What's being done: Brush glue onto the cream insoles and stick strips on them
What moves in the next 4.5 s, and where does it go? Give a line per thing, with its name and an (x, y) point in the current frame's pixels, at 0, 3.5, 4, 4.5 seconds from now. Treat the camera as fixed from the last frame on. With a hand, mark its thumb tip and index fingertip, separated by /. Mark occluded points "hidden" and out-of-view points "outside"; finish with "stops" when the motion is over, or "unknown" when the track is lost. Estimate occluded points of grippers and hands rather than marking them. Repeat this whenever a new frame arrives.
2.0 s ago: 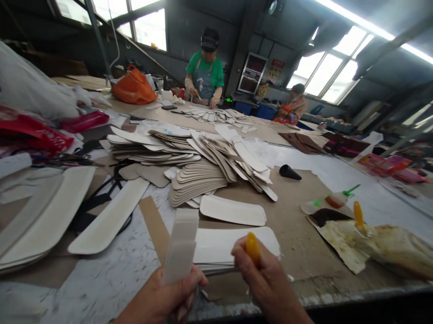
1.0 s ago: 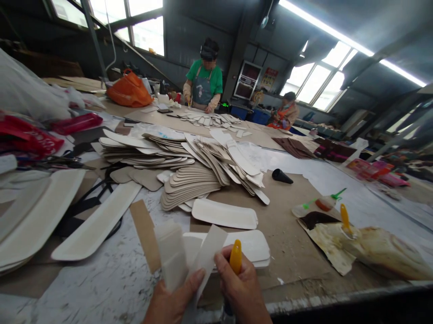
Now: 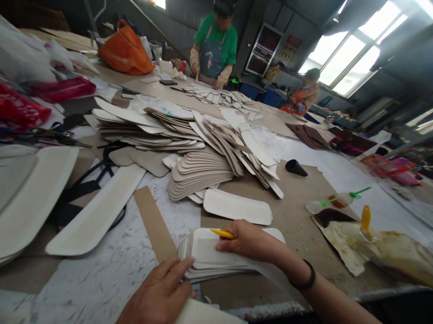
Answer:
yellow-handled glue brush: (229, 236) (319, 297) (310, 293) (305, 293)
pale strip: (260, 265) (237, 273) (240, 289) (233, 273)
cream insole: (233, 248) (233, 266) (233, 282) (229, 270)
right hand: (219, 249)/(231, 250) (292, 269)/(282, 270) (294, 264)/(285, 275) (283, 261)/(280, 269)

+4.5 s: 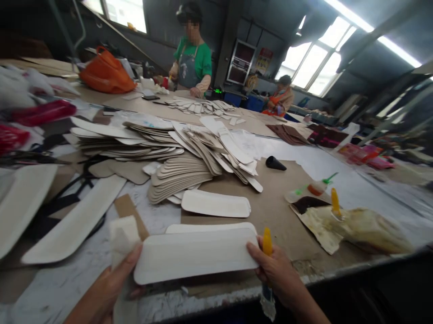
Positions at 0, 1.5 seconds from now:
yellow-handled glue brush: (267, 265) (232, 224)
pale strip: (199, 255) (209, 200)
cream insole: (199, 255) (209, 200)
right hand: (247, 241)/(250, 251) (238, 206)/(225, 223)

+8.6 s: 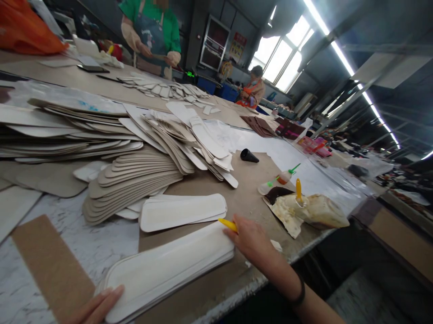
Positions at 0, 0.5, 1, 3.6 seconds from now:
yellow-handled glue brush: (231, 227) (243, 224) (255, 247) (245, 219)
pale strip: (173, 265) (175, 262) (190, 252) (185, 210)
cream insole: (173, 265) (173, 265) (185, 259) (185, 210)
right hand: (227, 229)/(231, 230) (229, 224)/(231, 230) (230, 234)/(236, 241) (243, 205)/(235, 217)

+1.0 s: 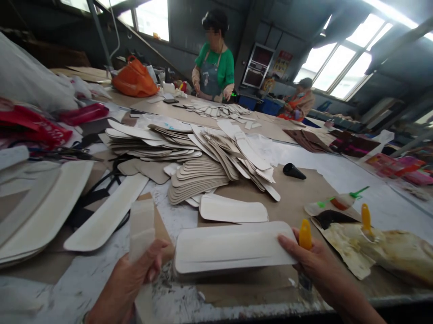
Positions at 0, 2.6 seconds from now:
yellow-handled glue brush: (305, 255) (293, 225)
pale strip: (235, 247) (231, 210)
cream insole: (235, 247) (231, 210)
right hand: (278, 235)/(282, 247) (292, 211)/(282, 224)

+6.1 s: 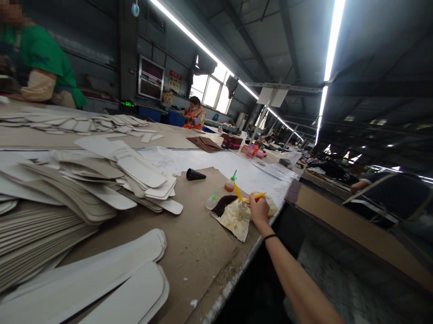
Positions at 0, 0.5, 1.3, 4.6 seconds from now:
yellow-handled glue brush: (253, 199) (217, 228) outside outside
right hand: (251, 195)/(253, 198) (216, 224)/(217, 224) outside unknown

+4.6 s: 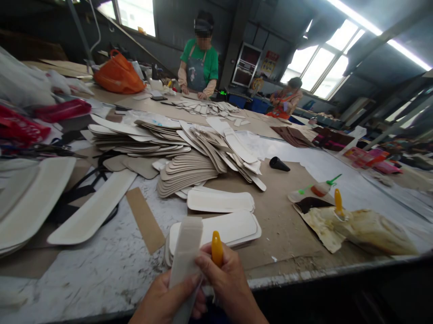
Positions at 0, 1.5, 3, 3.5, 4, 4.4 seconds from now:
yellow-handled glue brush: (217, 257) (201, 225) (248, 216) (260, 213) (254, 213) (254, 213)
bundle of pale strips: (185, 268) (181, 295) hidden hidden (146, 244) (152, 253)
pale strip: hidden (208, 245) (207, 236) (210, 237) stops
left hand: (205, 270)/(202, 286) (156, 280)/(169, 289) unknown
right hand: (196, 254)/(200, 264) (192, 238)/(204, 236) (245, 220)/(247, 222) (259, 216)/(259, 219) (250, 216)/(248, 213) (248, 217)/(245, 213)

